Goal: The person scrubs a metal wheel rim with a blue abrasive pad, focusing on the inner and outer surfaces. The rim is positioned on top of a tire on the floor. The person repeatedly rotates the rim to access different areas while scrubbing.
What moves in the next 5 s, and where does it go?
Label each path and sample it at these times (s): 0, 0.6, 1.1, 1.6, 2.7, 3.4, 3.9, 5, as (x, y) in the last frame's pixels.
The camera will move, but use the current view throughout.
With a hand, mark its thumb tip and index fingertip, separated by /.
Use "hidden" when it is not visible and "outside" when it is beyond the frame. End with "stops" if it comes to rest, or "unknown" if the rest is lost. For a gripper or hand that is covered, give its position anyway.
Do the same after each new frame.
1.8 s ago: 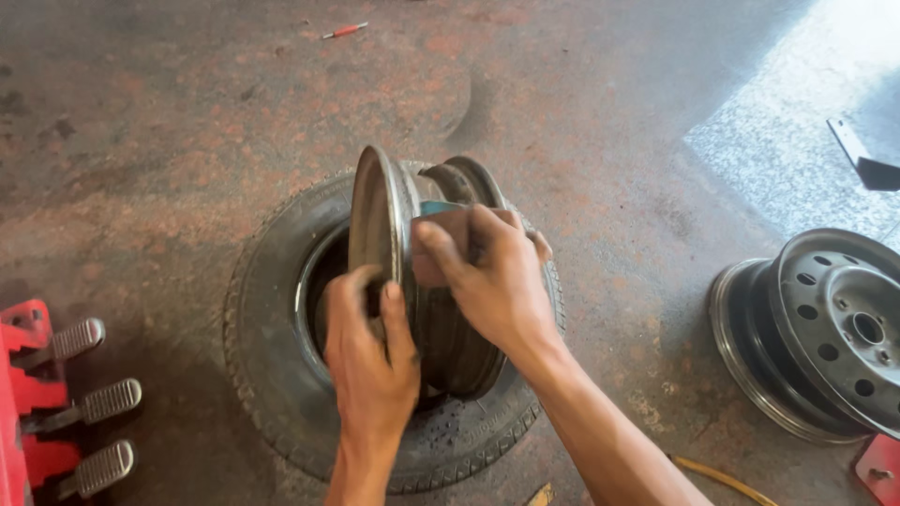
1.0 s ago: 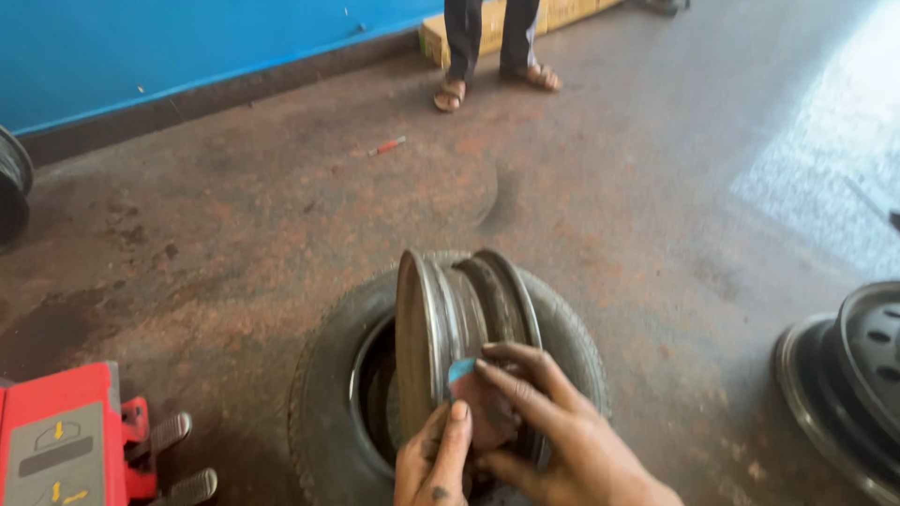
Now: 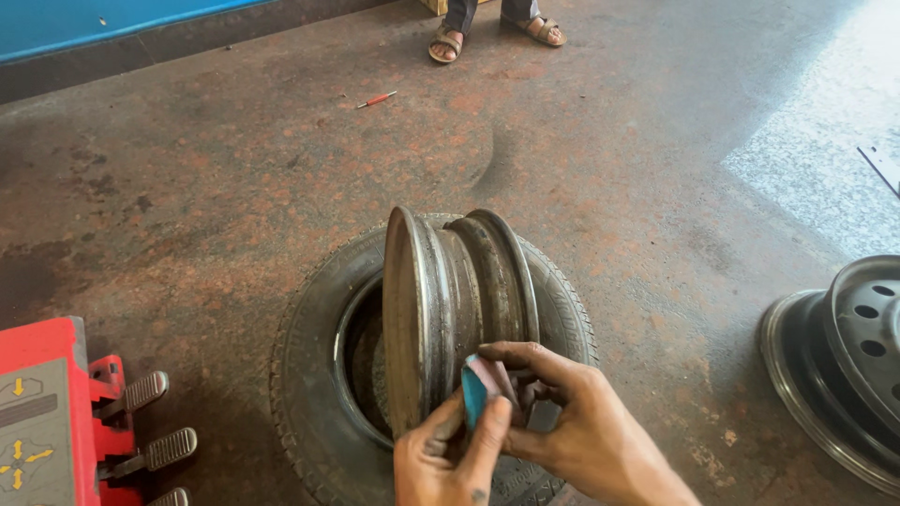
worn steel wheel rim: (456, 320) (456, 320) (435, 303) (417, 282) (422, 309) (443, 317) (447, 328) (414, 334)
blue and brown abrasive pad: (487, 389) (479, 353) (450, 344) (439, 329) hidden hidden hidden hidden
left hand: (495, 403)/(495, 378) (469, 386)/(458, 373) (416, 336)/(418, 318) (404, 340)/(405, 320) (412, 347)/(407, 334) (436, 371)/(426, 359) (435, 386)/(431, 391) (395, 367)/(427, 406)
right hand: (487, 432)/(488, 354) (480, 349)/(475, 351) (437, 347)/(462, 363) (429, 320)/(450, 332) (411, 216)/(427, 216) (447, 355)/(466, 370) (418, 286)/(442, 278) (380, 254)/(391, 244)

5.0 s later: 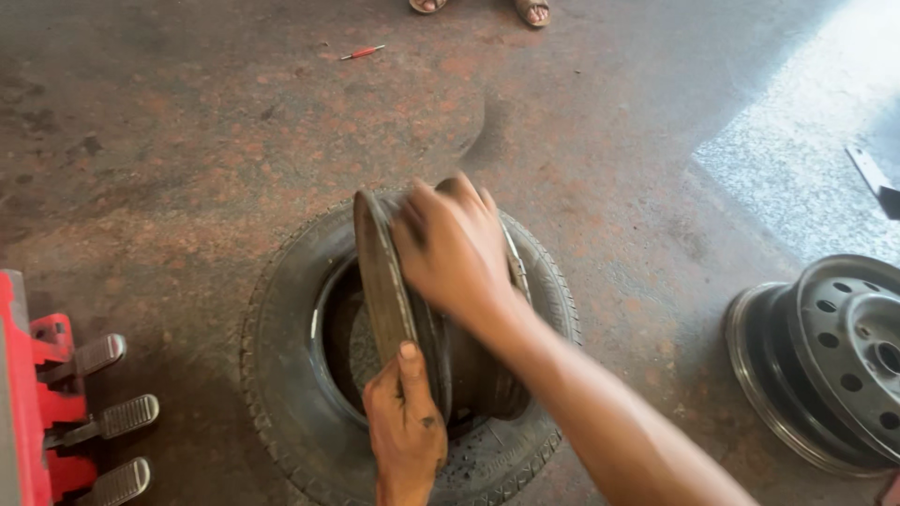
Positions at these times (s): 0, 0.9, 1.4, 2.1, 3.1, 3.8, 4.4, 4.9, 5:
worn steel wheel rim: (440, 309) (440, 296) (462, 346) (452, 303) (453, 312) (449, 298) (457, 324) (451, 317) (442, 306)
blue and brown abrasive pad: hidden (449, 340) (471, 415) (514, 311) hidden hidden hidden hidden hidden
left hand: (404, 340)/(431, 381) (416, 366)/(443, 394) (455, 408)/(441, 417) (452, 405)/(449, 367) (443, 347)/(412, 297) (444, 355)/(419, 309) (446, 360)/(425, 315) (442, 408)/(433, 400) (440, 404)/(434, 410)
right hand: (396, 217)/(408, 208) (429, 328)/(461, 341) (463, 408)/(480, 407) (501, 305)/(516, 303) (410, 214)/(424, 210) (450, 292)/(470, 293) (422, 237)/(443, 232) (393, 193)/(402, 190) (381, 179)/(397, 177)

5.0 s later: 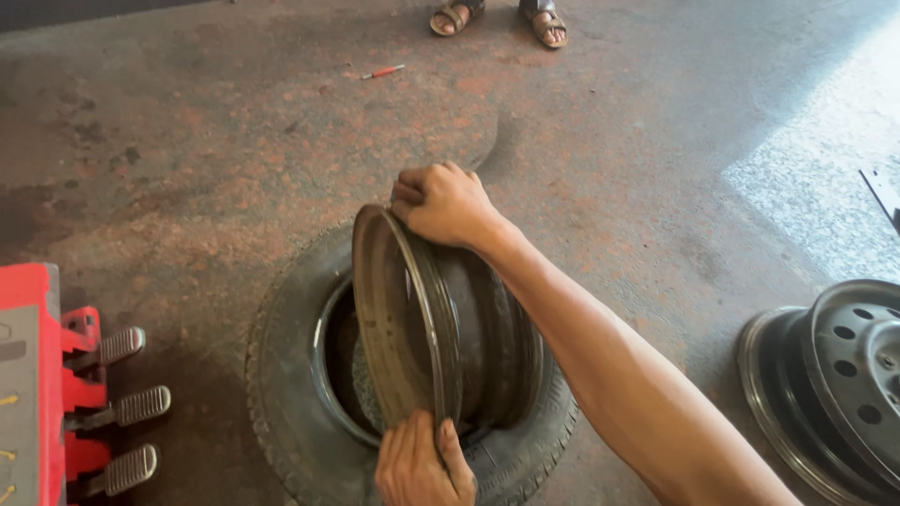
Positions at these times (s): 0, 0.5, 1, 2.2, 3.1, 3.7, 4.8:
left hand: (440, 418)/(436, 424) (422, 385)/(437, 414) (482, 397)/(458, 347) (421, 344)/(415, 304) (417, 362)/(410, 328) (426, 365)/(416, 336) (390, 325)/(381, 301)
right hand: (393, 204)/(409, 201) (420, 255)/(443, 264) (554, 334)/(567, 348) (445, 322)/(463, 308) (411, 258)/(428, 250) (404, 233)/(421, 230) (392, 240)/(406, 237)

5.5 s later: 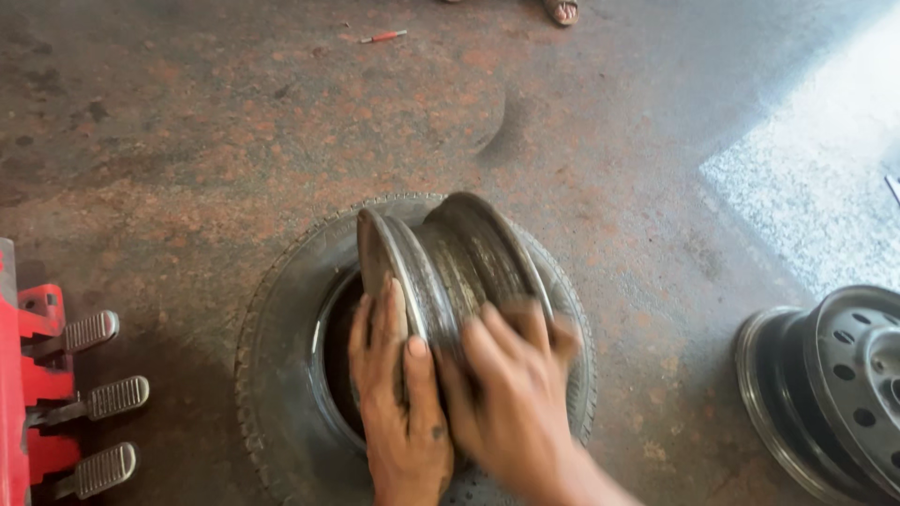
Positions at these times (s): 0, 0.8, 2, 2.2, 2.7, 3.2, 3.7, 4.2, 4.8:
worn steel wheel rim: (450, 309) (456, 328) (453, 331) (448, 338) (461, 338) (452, 374) (460, 363) (464, 362) (473, 347)
blue and brown abrasive pad: hidden (468, 417) (469, 402) (478, 389) (497, 364) (513, 341) (416, 273) (440, 239) (556, 370)
left hand: (409, 341)/(394, 287) (417, 347)/(401, 288) (426, 412)/(445, 406) (427, 404)/(426, 375) (474, 427)/(467, 391) (432, 266)/(416, 224) (378, 252)/(377, 209) (400, 272)/(381, 228) (487, 404)/(472, 379)
right hand: (445, 355)/(461, 333) (452, 389)/(468, 390) (443, 386)/(465, 357) (415, 259)/(433, 255) (465, 203)/(488, 227) (521, 362)/(524, 330) (443, 299)/(429, 272) (456, 261)/(438, 228) (554, 355)/(544, 324)

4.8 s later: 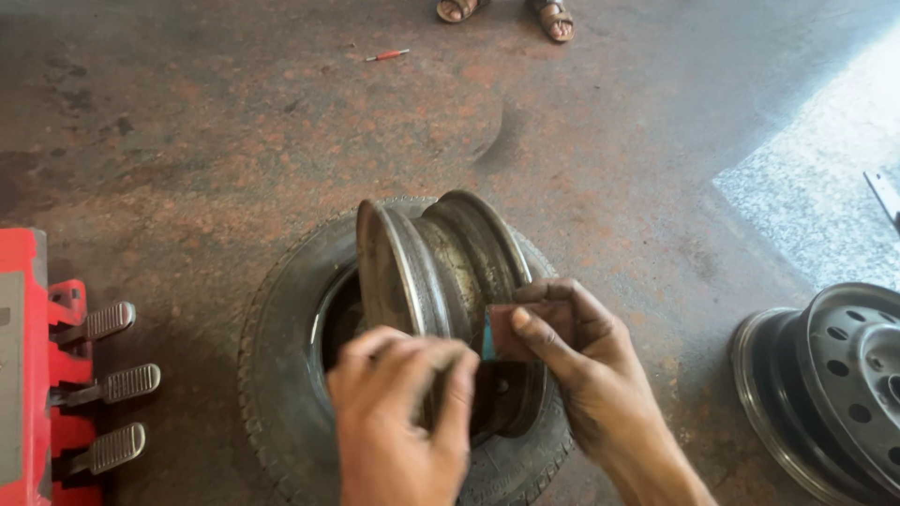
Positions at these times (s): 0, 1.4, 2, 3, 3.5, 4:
worn steel wheel rim: (447, 309) (425, 309) (429, 312) (430, 320) (430, 317) (429, 308)
blue and brown abrasive pad: (523, 332) hidden hidden (441, 347) (439, 283) (440, 332)
left hand: (459, 358)/(447, 338) (384, 253)/(372, 211) (388, 256)/(369, 222) (412, 366)/(414, 369) (416, 384)/(423, 398) (423, 394)/(420, 374)
right hand: (520, 316)/(515, 294) (411, 247)/(426, 244) (422, 267)/(433, 259) (431, 330)/(435, 319) (424, 294)/(430, 279) (433, 337)/(435, 325)

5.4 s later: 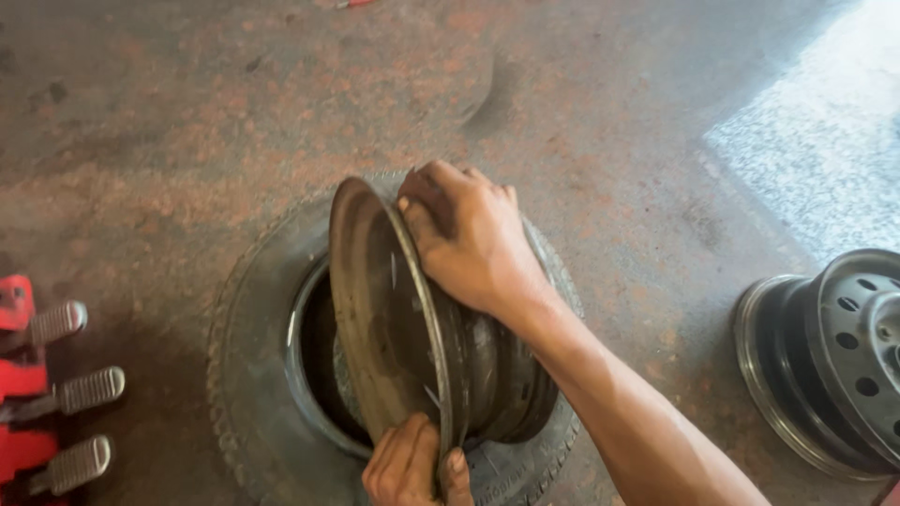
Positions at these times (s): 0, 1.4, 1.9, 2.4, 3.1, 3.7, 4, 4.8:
worn steel wheel rim: (439, 316) hidden (479, 298) (432, 324) (438, 312) (435, 305) (441, 313) (449, 333)
right hand: (415, 211)/(418, 193) (401, 260)/(401, 240) (430, 197)/(430, 173) (425, 344)/(424, 329) (421, 383)/(418, 358) (486, 369)/(489, 347) (453, 304)/(439, 266) (455, 278)/(435, 249)

